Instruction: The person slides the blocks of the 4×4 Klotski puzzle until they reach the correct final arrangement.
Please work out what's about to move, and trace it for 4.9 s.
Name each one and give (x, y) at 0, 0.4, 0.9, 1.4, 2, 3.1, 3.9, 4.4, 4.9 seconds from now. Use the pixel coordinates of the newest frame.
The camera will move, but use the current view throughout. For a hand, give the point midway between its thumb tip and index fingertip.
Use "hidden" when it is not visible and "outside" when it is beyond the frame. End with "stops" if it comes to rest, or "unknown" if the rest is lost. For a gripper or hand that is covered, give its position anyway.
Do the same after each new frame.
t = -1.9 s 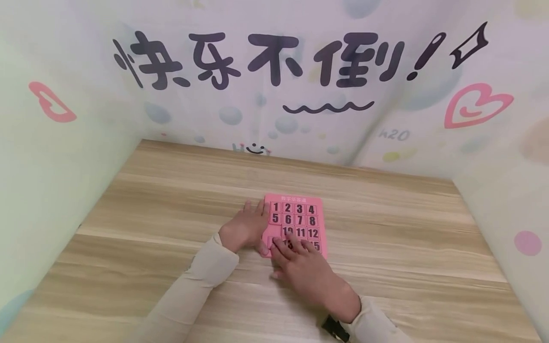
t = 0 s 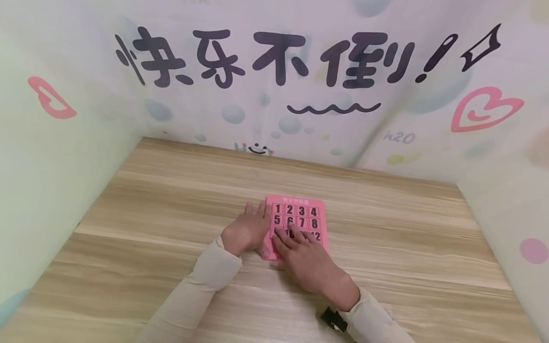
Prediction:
pink number 13 tile: hidden (289, 246) (289, 246) (283, 246) (277, 246) stops
right hand: (272, 249) (282, 257) (284, 263) (278, 263) (273, 263) (279, 259) (292, 261) (289, 262) (284, 262)

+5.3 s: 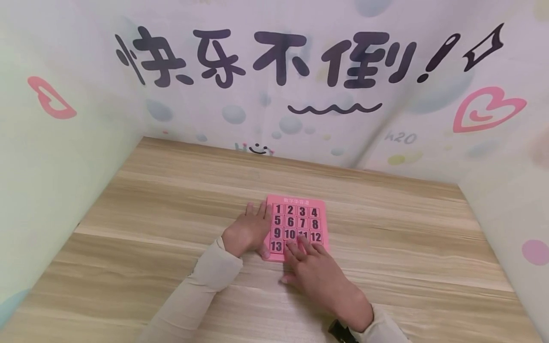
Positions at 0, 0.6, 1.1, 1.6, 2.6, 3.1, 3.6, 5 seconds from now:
pink number 15 tile: (317, 250) (317, 250) (317, 250) (316, 251) (303, 250) stops
right hand: (281, 263) (291, 258) (307, 266) (311, 265) (297, 266) stops

